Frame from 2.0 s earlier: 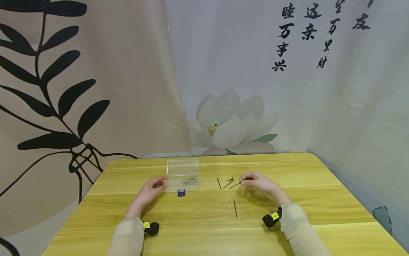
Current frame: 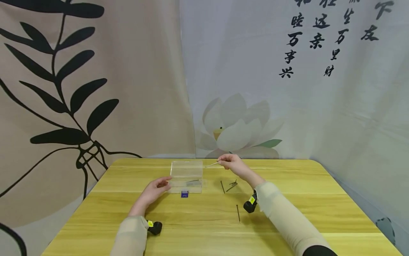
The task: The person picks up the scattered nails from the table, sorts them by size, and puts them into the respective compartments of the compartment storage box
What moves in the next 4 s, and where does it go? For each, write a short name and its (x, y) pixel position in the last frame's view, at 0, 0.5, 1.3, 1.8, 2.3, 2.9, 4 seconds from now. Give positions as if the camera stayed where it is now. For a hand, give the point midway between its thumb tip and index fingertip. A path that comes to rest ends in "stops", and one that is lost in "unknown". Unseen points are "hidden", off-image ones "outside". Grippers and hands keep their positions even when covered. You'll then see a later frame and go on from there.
long dark nail: (213, 164) (202, 167) (193, 177) (192, 181) hidden hidden hidden
right hand: (215, 162) (205, 165) (195, 173) (193, 176) (196, 175) (219, 183) (233, 205)

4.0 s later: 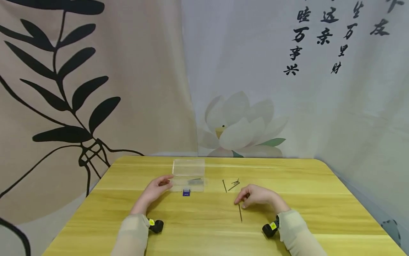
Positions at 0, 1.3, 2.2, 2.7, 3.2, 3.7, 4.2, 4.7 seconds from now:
long dark nail: (240, 213) (236, 210) (234, 205) (236, 183) (236, 181) (229, 177) (212, 168) (200, 169)
right hand: (235, 206) (236, 203) (235, 198) (236, 183) (239, 178) (232, 173) (215, 164) (203, 166)

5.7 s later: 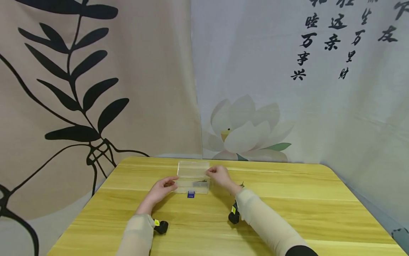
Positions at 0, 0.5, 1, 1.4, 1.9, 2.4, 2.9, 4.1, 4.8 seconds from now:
long dark nail: (239, 190) (239, 190) (239, 190) (239, 190) (239, 190) (239, 191) (240, 191) (239, 176) (239, 163)
right hand: (202, 172) (218, 166) (239, 176) (240, 184) (240, 186) (240, 187) (241, 187) (242, 174) (241, 162)

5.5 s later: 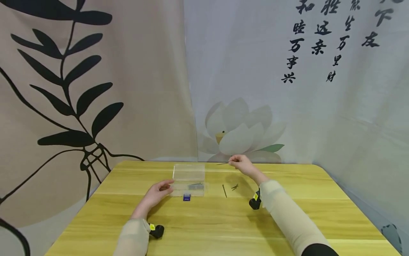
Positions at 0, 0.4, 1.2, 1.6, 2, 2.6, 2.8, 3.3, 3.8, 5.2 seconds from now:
long dark nail: (222, 164) (211, 168) (196, 174) (194, 175) (191, 178) (190, 181) (193, 184) hidden hidden hidden
right hand: (225, 162) (213, 165) (199, 171) (196, 172) (193, 175) (192, 178) (192, 179) (206, 175) (224, 177) (220, 184)

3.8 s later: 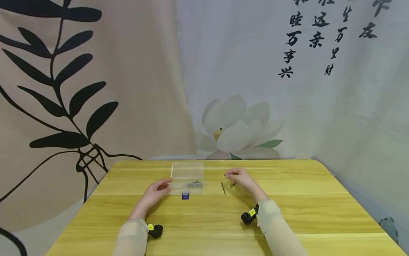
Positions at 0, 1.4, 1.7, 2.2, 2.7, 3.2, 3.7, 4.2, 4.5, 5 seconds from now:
long dark nail: (223, 188) (223, 188) (224, 190) (225, 192) (223, 192) (219, 189) (220, 188) (225, 173) (226, 164) (222, 163)
right hand: (222, 175) (218, 182) (219, 184) (220, 186) (221, 186) (223, 186) (223, 186) (227, 173) (228, 165) (224, 163)

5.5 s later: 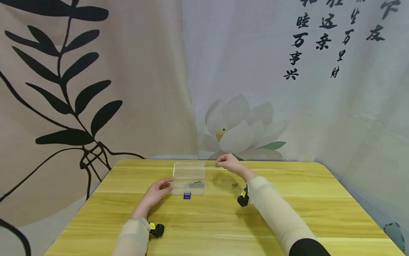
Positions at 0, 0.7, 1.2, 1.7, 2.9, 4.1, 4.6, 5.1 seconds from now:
long dark nail: (210, 166) (192, 177) (190, 183) hidden hidden hidden hidden hidden
right hand: (212, 165) (195, 176) (192, 180) (191, 180) (230, 175) (233, 184) stops

